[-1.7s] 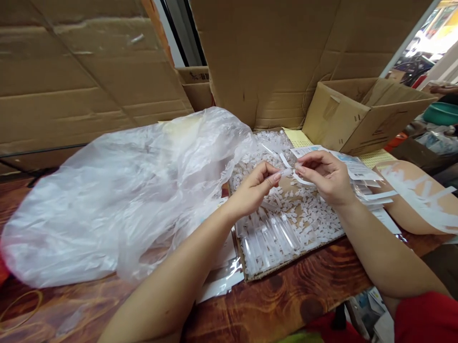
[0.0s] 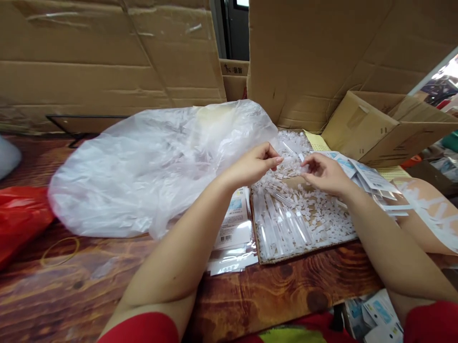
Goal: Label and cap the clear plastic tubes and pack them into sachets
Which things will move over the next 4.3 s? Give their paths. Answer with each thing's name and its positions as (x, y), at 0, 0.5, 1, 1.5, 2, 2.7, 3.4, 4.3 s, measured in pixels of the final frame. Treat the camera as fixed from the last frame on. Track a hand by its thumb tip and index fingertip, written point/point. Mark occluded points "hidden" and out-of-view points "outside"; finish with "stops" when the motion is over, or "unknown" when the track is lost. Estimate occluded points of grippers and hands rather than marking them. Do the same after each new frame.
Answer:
clear plastic tube: (281, 159) (301, 178) (302, 178) (299, 179) hidden hidden hidden hidden
clear plastic tube: hidden hidden hidden hidden hidden (274, 160) (284, 167) (301, 173)
left hand: (283, 159)/(276, 163) (303, 178)/(291, 179) (304, 180)/(293, 180) (300, 180)/(296, 180) (269, 181)/(278, 177) (275, 165)/(279, 163) (289, 172)/(279, 174) (303, 175)/(293, 179)
right hand: (298, 176)/(299, 170) (305, 182)/(307, 178) (306, 179)/(307, 183) (303, 174)/(304, 186) (305, 168)/(309, 155) (305, 190)/(288, 186) (305, 191)/(298, 191) (312, 172)/(314, 170)

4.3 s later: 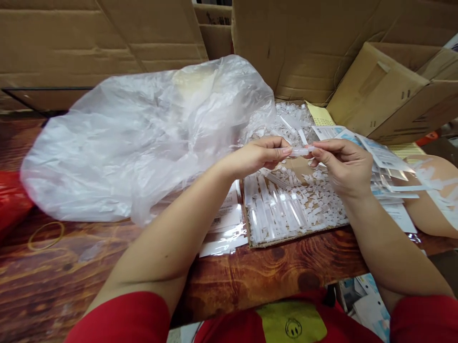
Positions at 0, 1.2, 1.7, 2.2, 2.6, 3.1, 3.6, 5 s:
clear plastic tube: (297, 152) (300, 150) (291, 147) (274, 137) (295, 148) (294, 149) (304, 153) hidden
left hand: (299, 154)/(287, 158) (302, 148)/(284, 153) (300, 148)/(285, 152) (279, 138)/(270, 145) (293, 145)/(279, 153) (310, 149)/(289, 156) (309, 152)/(288, 158) unknown
right hand: (310, 149)/(313, 148) (313, 153)/(315, 149) (303, 149)/(303, 150) (300, 165)/(288, 163) (306, 152)/(309, 143) (312, 148)/(304, 156) (304, 155)/(306, 159) (302, 129)/(299, 134)

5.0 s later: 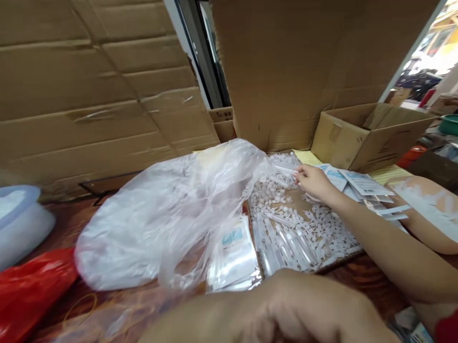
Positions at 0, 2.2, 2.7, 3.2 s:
right hand: (293, 174)/(292, 177) (305, 216)/(305, 218) (282, 216)/(276, 204) (299, 206)/(303, 204)

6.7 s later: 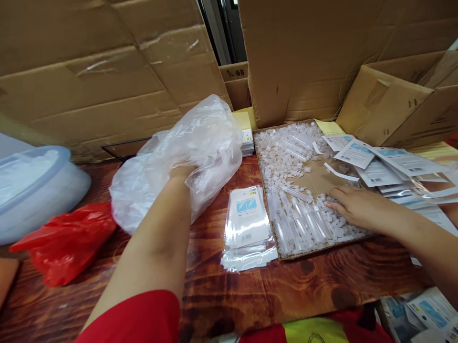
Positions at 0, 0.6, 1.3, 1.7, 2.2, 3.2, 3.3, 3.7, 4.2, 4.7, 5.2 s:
large translucent white plastic bag: (179, 164) (187, 159) (190, 172) stops
handful of clear plastic tubes: hidden hidden (324, 177) (310, 175) stops
clear plastic tube: hidden hidden hidden hidden (317, 177) (316, 187) (316, 188) (323, 177) (321, 167) (302, 161) (296, 163)
left hand: (205, 166)/(197, 167) (203, 164)/(200, 166) (305, 176)/(309, 178) (296, 179)/(304, 173) (288, 173)/(290, 142) (328, 205)/(342, 145) (328, 204)/(342, 148) (326, 185)/(330, 171) (325, 177)/(316, 174) (309, 164)/(298, 166) (304, 165)/(294, 166)
right hand: (329, 202)/(328, 201) (329, 203)/(328, 201) (329, 180)/(321, 175) (335, 177)/(325, 180) (332, 180)/(325, 185) (327, 188)/(327, 196) (326, 189)/(328, 194) (342, 171)/(352, 172) (320, 177)/(321, 182) (328, 166)/(321, 169) (326, 197)/(321, 202)

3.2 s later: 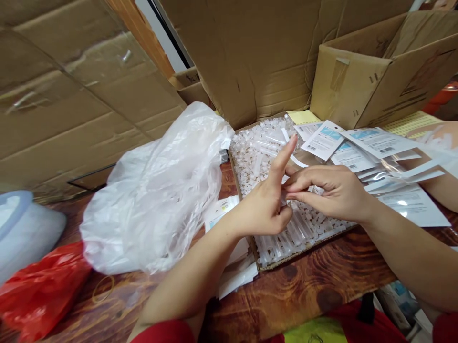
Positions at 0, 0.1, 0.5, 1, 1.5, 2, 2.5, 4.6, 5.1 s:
clear plastic tube: (284, 191) (285, 191) (290, 178) (287, 166) (271, 162) (266, 164) (268, 166) hidden (270, 171)
left hand: (297, 208)/(298, 142) (297, 207)/(300, 144) (291, 188)/(294, 171) (289, 179)/(278, 178) (276, 165)/(265, 169) (272, 167)/(263, 170) (275, 170)/(264, 172) unknown
right hand: (289, 193)/(290, 201) (288, 194)/(292, 199) (299, 173)/(309, 172) (282, 181)/(288, 184) (297, 163)/(291, 168) (302, 195)/(299, 201) (307, 204)/(302, 213) (312, 190)/(304, 197) (296, 169)/(300, 162)

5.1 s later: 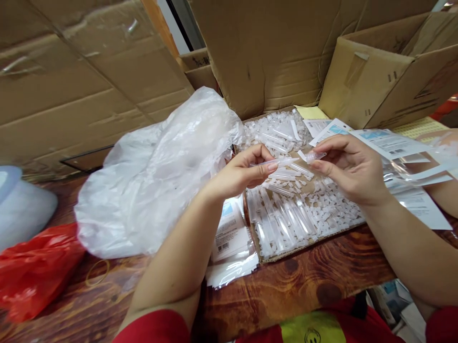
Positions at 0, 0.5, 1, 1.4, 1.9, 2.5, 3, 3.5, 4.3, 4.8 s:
clear plastic tube: (281, 163) (289, 169) (292, 169) (288, 173) (297, 173) (219, 162) hidden hidden hidden hidden
clear plastic tube: hidden hidden hidden hidden hidden hidden hidden (254, 148) (280, 161) (273, 155)
small white plastic insert: (313, 156) (305, 166) hidden hidden hidden hidden hidden hidden hidden hidden
left hand: (287, 167)/(269, 167) (296, 174)/(275, 173) (301, 174)/(279, 175) (301, 178)/(281, 178) (287, 182)/(288, 187) (190, 100)/(202, 141) (202, 120)/(233, 145) (241, 124)/(229, 149) (289, 164)/(277, 174) (288, 159)/(278, 164)
right hand: (309, 162)/(313, 156) (308, 169)/(306, 167) (302, 177)/(300, 171) (301, 176)/(302, 177) (292, 164)/(303, 181) (273, 131)/(282, 119) (254, 163)/(262, 160) (269, 161)/(263, 156) (277, 166)/(288, 161) (304, 179)/(301, 185)

